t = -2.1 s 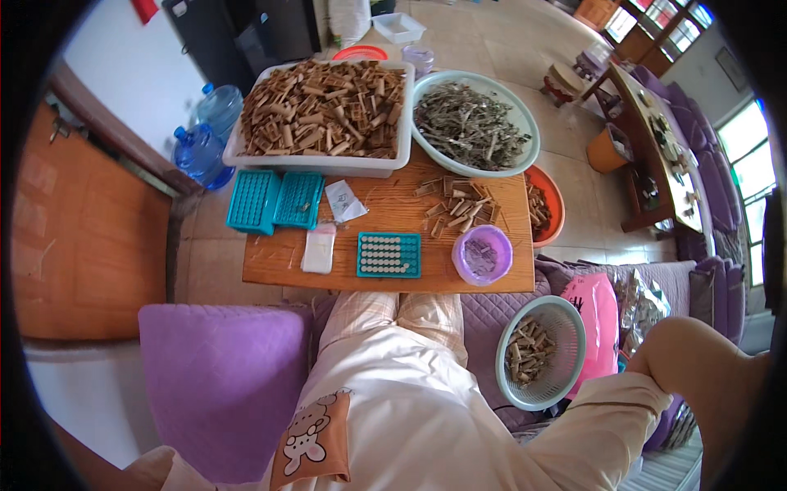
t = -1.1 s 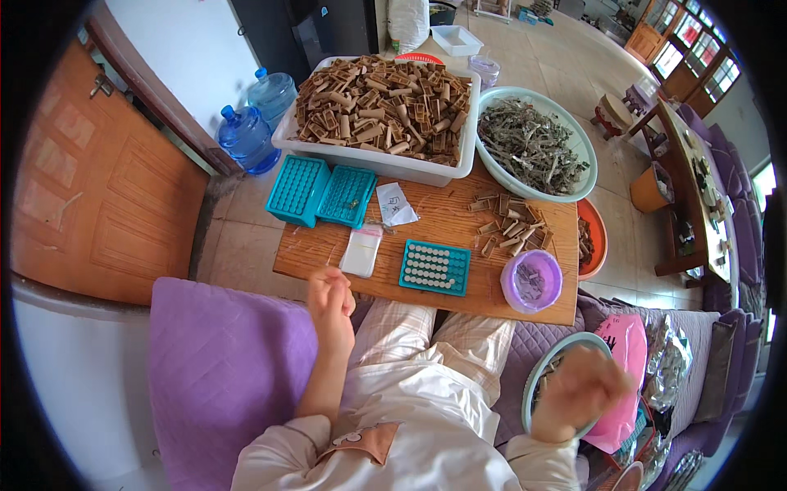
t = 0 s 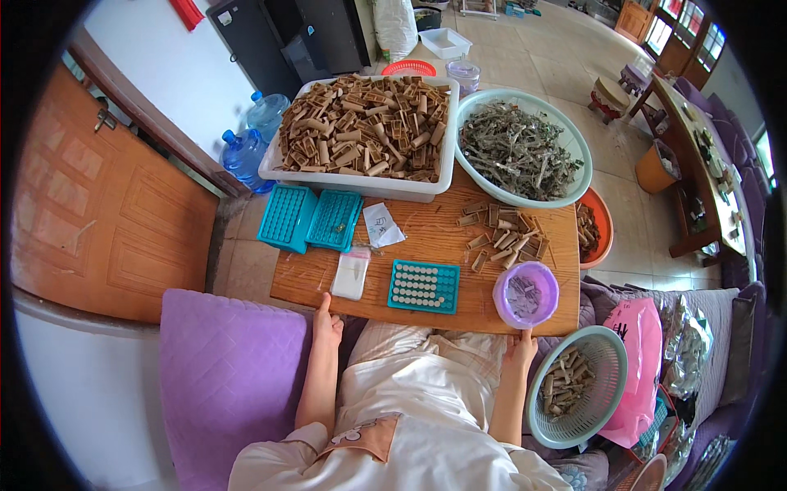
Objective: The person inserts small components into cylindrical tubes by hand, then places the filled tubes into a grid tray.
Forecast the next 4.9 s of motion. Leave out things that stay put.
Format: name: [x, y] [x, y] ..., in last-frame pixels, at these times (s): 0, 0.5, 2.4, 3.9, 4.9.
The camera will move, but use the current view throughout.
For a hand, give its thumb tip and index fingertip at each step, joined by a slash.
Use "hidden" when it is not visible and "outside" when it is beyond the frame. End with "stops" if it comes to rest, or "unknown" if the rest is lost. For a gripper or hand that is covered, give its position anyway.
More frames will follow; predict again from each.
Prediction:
brown plastic half-tube shell: hidden hidden [377, 130] [399, 284] [401, 284]
LED wire string with battery holder: hidden hidden [545, 122] [427, 308] [404, 297]
left hand: [326, 291]/[330, 297] [328, 298]/[332, 306] [388, 145]/[381, 142] [399, 303]/[414, 271] [397, 296]/[416, 285]
right hand: [529, 322]/[528, 324] [521, 332]/[517, 337] [547, 112]/[541, 118] [439, 298]/[430, 292] [410, 298]/[415, 289]

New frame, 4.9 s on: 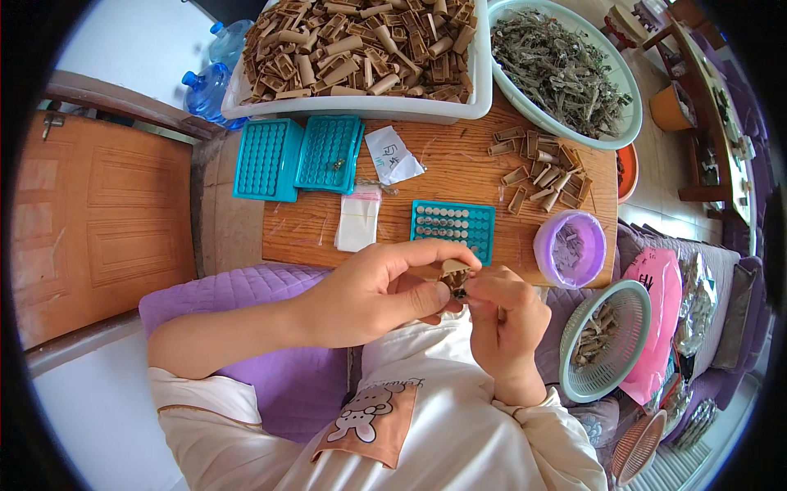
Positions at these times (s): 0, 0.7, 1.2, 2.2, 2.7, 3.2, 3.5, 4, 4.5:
brown plastic half-tube shell: [454, 273] [445, 284] [460, 297] [428, 253] [420, 243] [412, 228] [422, 241] [433, 253] [441, 239]
LED wire string with battery holder: [459, 290] [478, 311] [477, 304] [424, 262] [419, 242] [408, 230] [421, 237] [430, 255] [440, 230]
left hand: [454, 297]/[473, 268] [450, 326]/[457, 262] [453, 339]/[469, 275] [442, 288]/[444, 231] [428, 255]/[428, 195] [402, 218]/[418, 188] [421, 247]/[434, 208] [437, 276]/[448, 228] [450, 241]/[457, 211]
right hand: [465, 287]/[478, 282] [479, 314]/[492, 315] [488, 300]/[499, 296] [440, 293]/[442, 267] [445, 274]/[470, 232] [423, 260]/[434, 218] [435, 268]/[451, 213] [437, 268]/[438, 224] [494, 240]/[488, 223]

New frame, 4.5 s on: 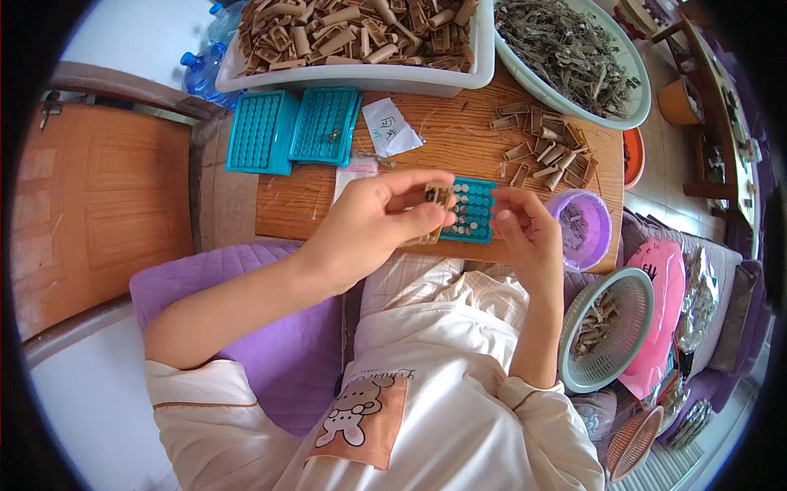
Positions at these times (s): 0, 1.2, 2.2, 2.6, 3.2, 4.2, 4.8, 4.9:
brown plastic half-tube shell: [435, 209] [457, 255] [434, 256] [444, 273] [449, 295] [456, 291] [473, 304] [472, 307]
LED wire string with battery holder: [434, 199] [456, 248] [433, 254] [443, 269] [450, 290] [457, 282] [472, 304] [474, 308]
left hand: [445, 210]/[453, 180] [460, 259]/[467, 237] [439, 265]/[443, 244] [445, 280]/[450, 255] [450, 298]/[461, 284] [458, 291]/[468, 272] [471, 313]/[477, 292] [470, 318]/[477, 296]
right hand: [494, 215]/[488, 196] [476, 258]/[476, 242] [476, 242]/[479, 234] [455, 271]/[458, 267] [464, 275]/[466, 268] [466, 284]/[471, 278] [479, 309]/[480, 287] [478, 311]/[474, 276]

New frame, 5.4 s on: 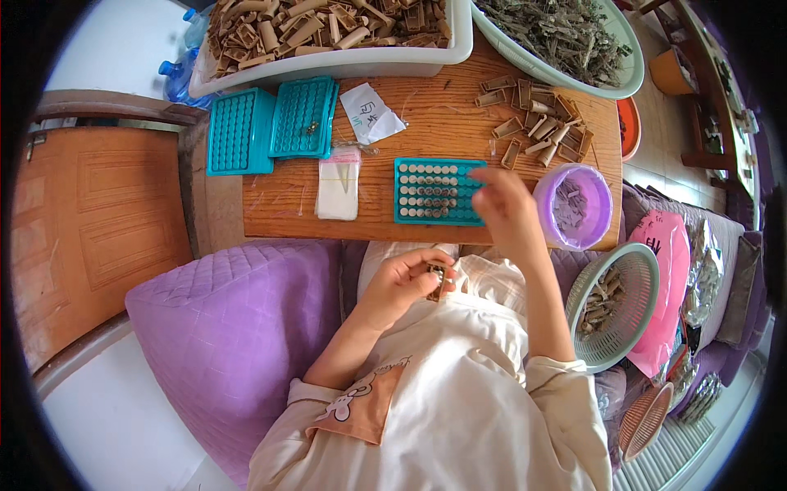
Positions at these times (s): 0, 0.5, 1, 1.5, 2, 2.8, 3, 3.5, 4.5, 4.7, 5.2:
brown plastic half-tube shell: [435, 279] [452, 262] [435, 253] [448, 274] [449, 254] [457, 262] [459, 272] [455, 257] [437, 244] [434, 242] [460, 262]
brown plastic half-tube cover: [510, 153] [513, 150] [468, 257] [468, 272] [463, 256] [466, 268] [464, 280] [464, 259] [444, 242] [441, 240] [465, 261]
LED wire string with battery holder: [437, 271] [450, 254] [439, 219] [438, 218] [440, 218] [441, 229] [432, 227] [443, 243] [459, 270] [458, 269] [466, 295]
left hand: [439, 279]/[451, 264] [450, 260]/[459, 233] [436, 269]/[441, 224] [458, 294]/[454, 244] [459, 277]/[458, 232] [469, 288]/[466, 240] [467, 298]/[467, 247] [463, 275]/[480, 244] [416, 233]/[444, 216] [414, 233]/[437, 218] [439, 246]/[470, 243]
right hand: [466, 215]/[472, 183] [508, 162]/[521, 139] [478, 269]/[486, 242] [462, 286]/[477, 259] [458, 278]/[471, 253] [462, 287]/[477, 262] [451, 288]/[456, 259] [450, 289]/[458, 260] [570, 198]/[570, 186] [571, 199]/[571, 188] [580, 223]/[582, 216]

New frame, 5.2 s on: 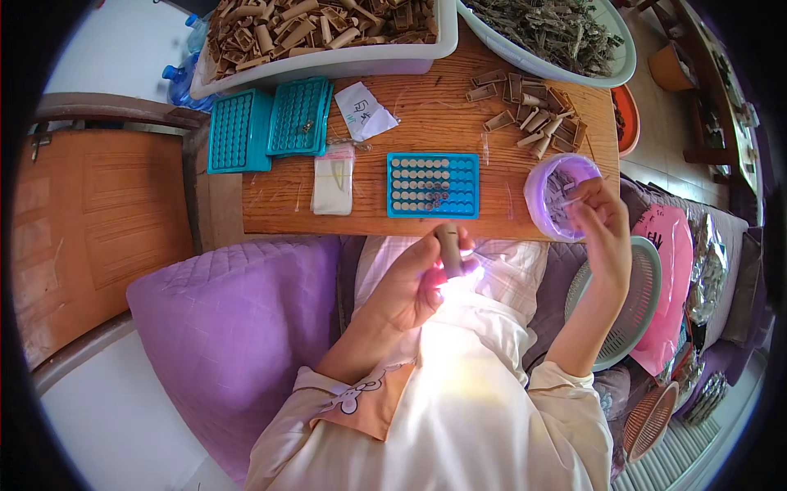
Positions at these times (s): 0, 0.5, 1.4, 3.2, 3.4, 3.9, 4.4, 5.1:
brown plastic half-tube shell: [448, 252] [465, 272] [464, 269] [459, 275] [460, 268] [468, 262] [472, 278] [484, 293]
brown plastic half-tube cover: [453, 250] [469, 272] [469, 270] [464, 276] [465, 269] [473, 263] [477, 282] [489, 294]
LED wire string with battery holder: [455, 285] [462, 308] [458, 298] hidden hidden hidden hidden hidden
small clear plastic tab: [569, 203] [484, 251] [478, 256] [474, 261] [475, 256] [482, 246] hidden hidden
left hand: [425, 236]/[459, 232] [452, 256]/[478, 249] [455, 254]/[482, 244] [456, 262]/[474, 238] [455, 252]/[475, 234] [459, 243]/[478, 228] [473, 287]/[487, 261] [500, 304]/[468, 292]
right hand: [572, 210]/[574, 203] [491, 248]/[494, 244] [488, 251]/[491, 250] [477, 259]/[481, 259] [478, 254]/[484, 254] [486, 240]/[490, 246] [477, 288]/[476, 247] [492, 299]/[492, 279]

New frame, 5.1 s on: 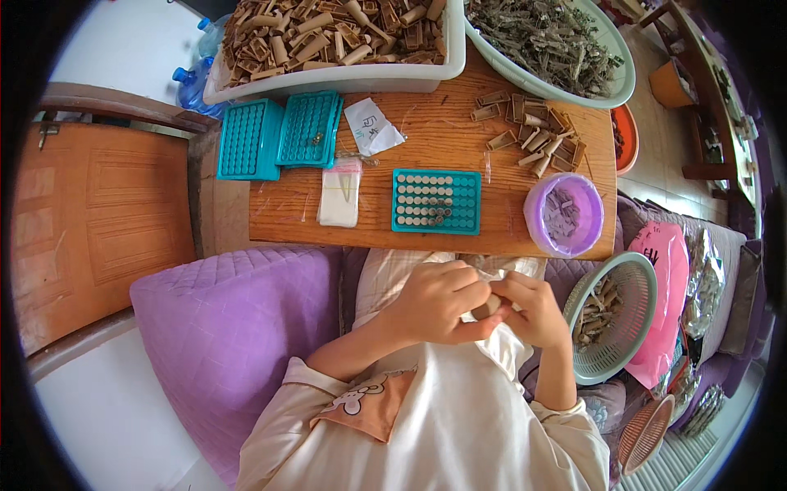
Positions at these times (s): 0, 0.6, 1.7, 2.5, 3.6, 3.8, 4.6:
brown plastic half-tube shell: hidden hidden [457, 114] [432, 220] [418, 244] [425, 267] [426, 255]
LED wire string with battery holder: hidden hidden hidden [602, 55] [498, 188] [487, 231] [484, 275]
right hand: [491, 312]/[492, 293] [633, 289]/[636, 278] [470, 98]/[471, 106] [606, 38]/[609, 40] [526, 203]/[523, 185] [515, 230]/[514, 199] [457, 276]/[465, 257]

